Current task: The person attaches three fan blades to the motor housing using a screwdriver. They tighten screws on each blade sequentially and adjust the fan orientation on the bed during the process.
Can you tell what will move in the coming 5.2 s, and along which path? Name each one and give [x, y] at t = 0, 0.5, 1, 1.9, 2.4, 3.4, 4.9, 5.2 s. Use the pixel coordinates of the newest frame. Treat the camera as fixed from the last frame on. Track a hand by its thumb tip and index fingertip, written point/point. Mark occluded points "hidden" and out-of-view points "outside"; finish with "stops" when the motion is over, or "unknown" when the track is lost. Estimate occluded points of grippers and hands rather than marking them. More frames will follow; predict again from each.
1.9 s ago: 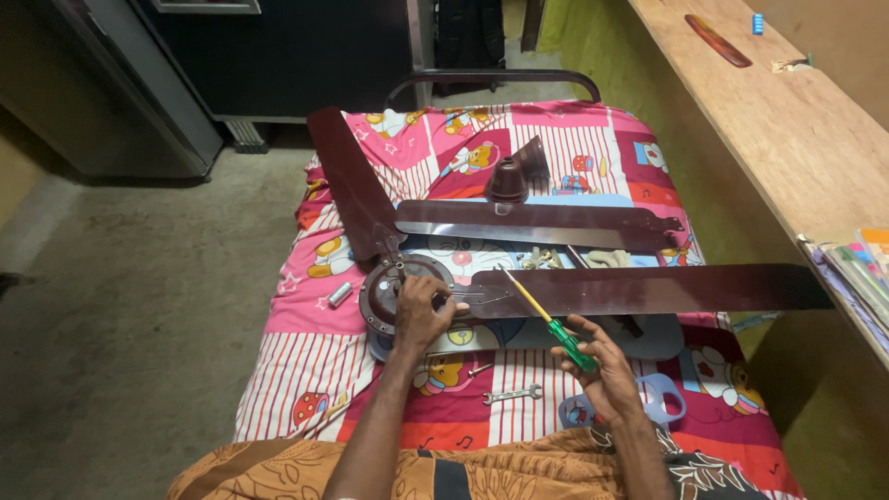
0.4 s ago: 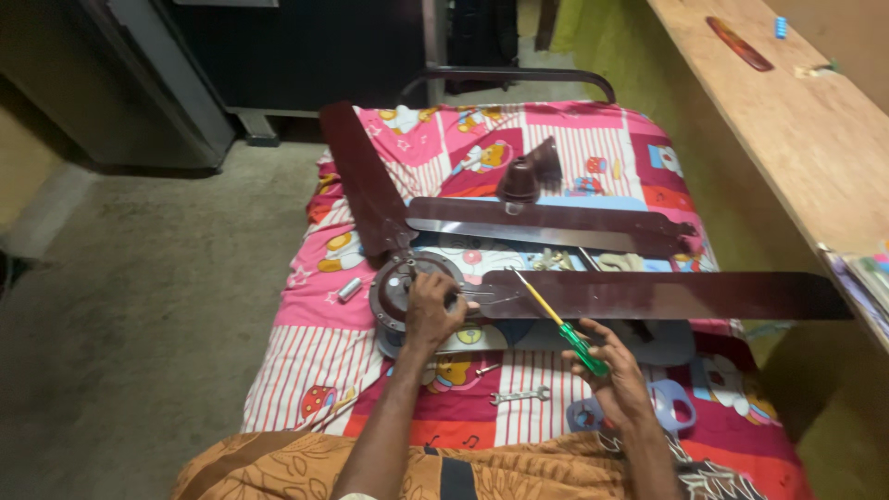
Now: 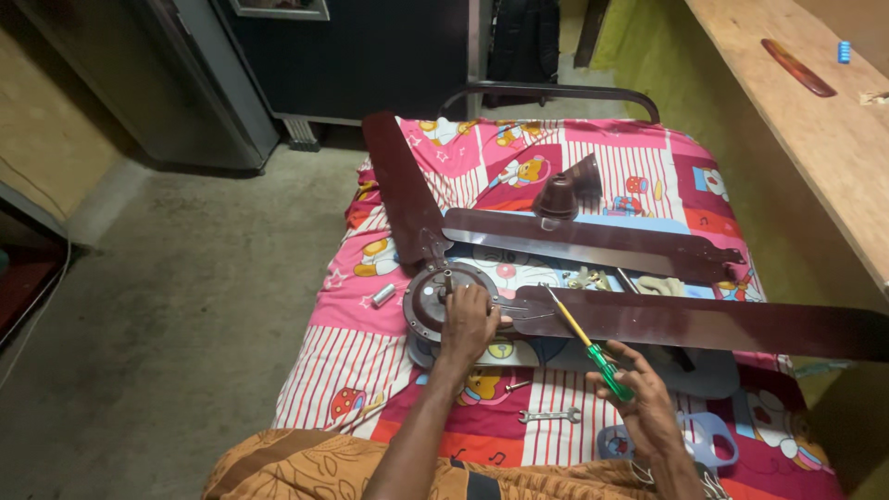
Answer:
green-handled screwdriver: [589, 344] [562, 323] [591, 316] [628, 322] [624, 316] [494, 250] [493, 248] [488, 268]
maroon fan blade: [702, 324] [697, 325] [702, 327] [702, 327] [711, 323] [690, 324] [685, 323] [682, 323]
left hand: [500, 310]/[488, 303] [498, 303]/[490, 298] [499, 298]/[493, 292] [521, 274]/[517, 266] [491, 308]/[492, 283] [489, 296]/[493, 293] stops
right hand: [616, 375]/[612, 348] [592, 352]/[588, 339] [604, 345]/[605, 332] [658, 344]/[670, 333] [659, 335]/[671, 322] [485, 227]/[501, 210] [484, 222]/[504, 210] [477, 216]/[489, 216]

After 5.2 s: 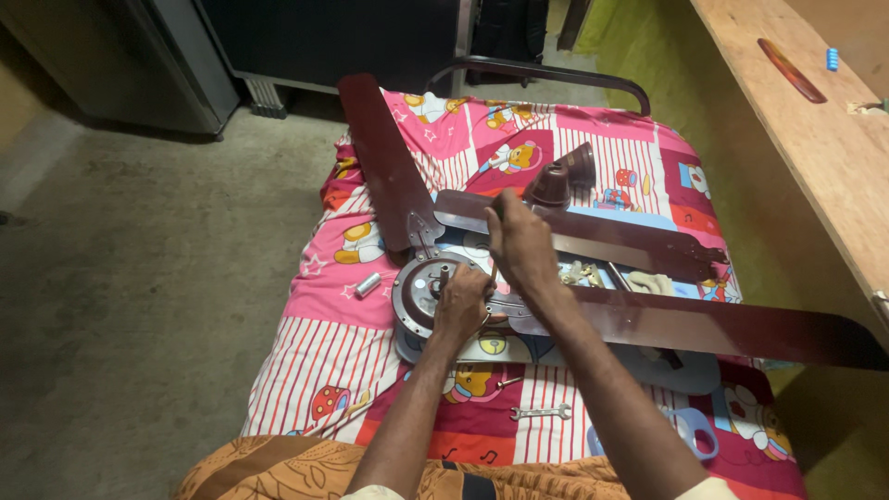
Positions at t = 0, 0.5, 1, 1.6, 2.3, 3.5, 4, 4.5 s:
green-handled screwdriver: [496, 264] [490, 264] [499, 266] [506, 257] [503, 259] [510, 262] [512, 265] [522, 261]
left hand: [483, 286]/[490, 288] [485, 293]/[488, 292] [494, 302]/[491, 296] stops
right hand: [486, 208]/[498, 208] [483, 176]/[490, 213] [487, 202]/[505, 215] [512, 236]/[507, 234] [492, 237]/[509, 221] [503, 244]/[516, 224] [508, 248]/[519, 238] [516, 245]/[540, 242]

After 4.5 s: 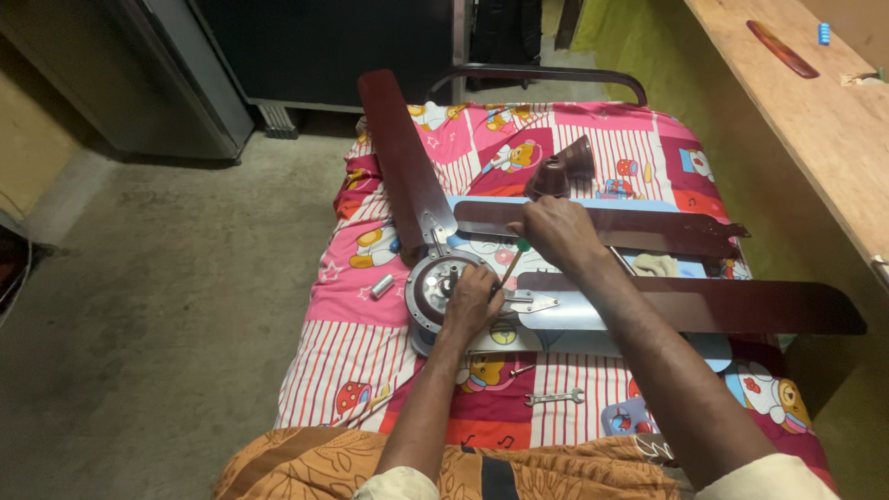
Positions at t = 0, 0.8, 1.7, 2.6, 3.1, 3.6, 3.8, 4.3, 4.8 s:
green-handled screwdriver: [521, 249] [510, 248] [509, 251] [508, 262] [518, 249] [513, 242] [513, 236] [509, 222] [511, 224]
maroon fan blade: [689, 306] [686, 310] [676, 307] [667, 312] [678, 303] [689, 303] [684, 302] [680, 293] [667, 288]
right hand: [514, 234]/[537, 230] [511, 243]/[509, 235] [491, 223]/[515, 210] [508, 218]/[516, 196] [512, 229]/[527, 207] [498, 227]/[517, 205] [497, 224]/[518, 201] [501, 205]/[514, 179] [506, 211]/[518, 186]

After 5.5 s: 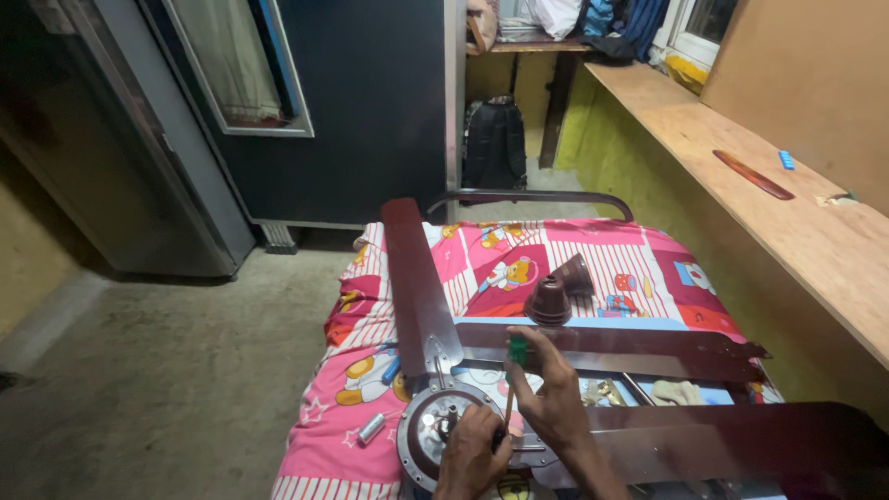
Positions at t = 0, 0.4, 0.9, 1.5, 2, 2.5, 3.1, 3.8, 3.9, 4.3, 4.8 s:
green-handled screwdriver: [513, 381] [512, 378] [508, 387] [521, 386] [517, 385] [525, 385] [692, 448] [687, 453] [682, 457] [681, 461] [711, 433]
maroon fan blade: [702, 443] [704, 444] [686, 446] [696, 446] [693, 443] [698, 447] [701, 445] [715, 450] [718, 450] [721, 451] [723, 438]
right hand: [506, 364]/[513, 331] [509, 357]/[516, 329] [500, 364]/[508, 342] [512, 354]/[525, 330] [509, 359]/[526, 336] [511, 366]/[534, 335] [734, 448]/[771, 460] [694, 478]/[708, 469] [687, 480]/[708, 466] [665, 468]/[688, 458] [672, 457]/[698, 439]

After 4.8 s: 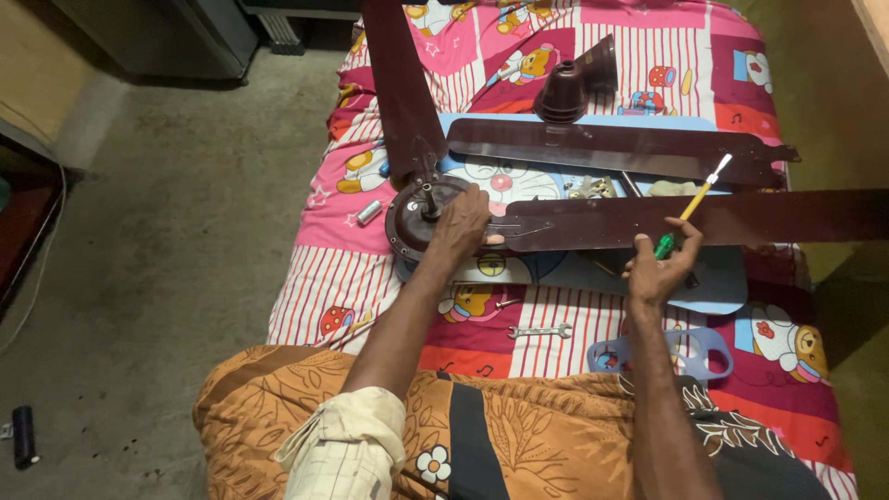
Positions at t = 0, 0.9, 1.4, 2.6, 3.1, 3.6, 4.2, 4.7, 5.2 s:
green-handled screwdriver: [685, 217] [687, 228] [692, 228] [696, 233] [675, 241] [630, 241] [570, 241] [509, 247] [490, 225]
fan motor housing with attached blade: [436, 217] [439, 214] [439, 215] [438, 215] [414, 217] [414, 217] [414, 217] [425, 220] [421, 258]
maroon fan blade: [694, 221] [696, 220] [693, 219] [698, 224] [666, 242] [650, 240] [625, 237] stops
left hand: [489, 218]/[481, 207] [495, 201]/[478, 206] [492, 207]/[477, 206] [491, 198]/[480, 210] [537, 195]/[542, 190] [517, 198]/[519, 183] [487, 188]/[474, 161] [440, 239]/[408, 189] [434, 282]/[410, 223]
right hand: [640, 237]/[671, 222] [637, 241]/[654, 234] [639, 240]/[661, 233] [648, 249]/[669, 238] [644, 260]/[654, 249] unknown

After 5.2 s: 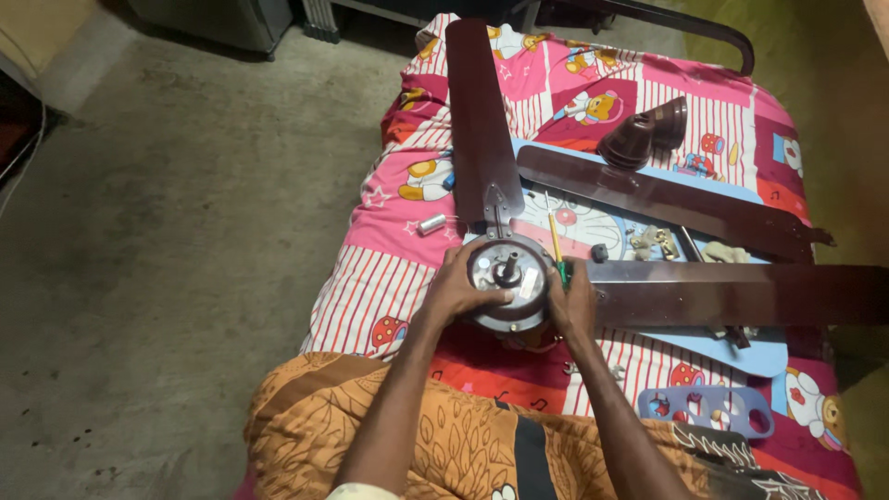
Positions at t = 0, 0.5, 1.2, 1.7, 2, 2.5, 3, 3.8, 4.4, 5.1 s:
green-handled screwdriver: [558, 256] [569, 285] [513, 224] [517, 222] [513, 230] [521, 231] [522, 224] [518, 235] [517, 226] [532, 221]
fan motor housing with attached blade: [507, 279] [506, 319] stops
left hand: [506, 304]/[481, 240] [504, 311]/[485, 256] [508, 264]/[513, 252] [504, 262]/[516, 252] [503, 261]/[512, 248] [505, 262]/[512, 251] [509, 262]/[511, 252] [511, 264]/[509, 253] [508, 264]/[507, 249] [502, 267]/[503, 259]
right hand: [552, 269]/[563, 262] [579, 287]/[588, 278] [494, 205]/[515, 185] [497, 187]/[521, 183] [497, 194]/[508, 183] [510, 191]/[531, 182] [515, 196]/[531, 186] [512, 157]/[519, 193] [516, 211]/[514, 204] [526, 195]/[534, 189]

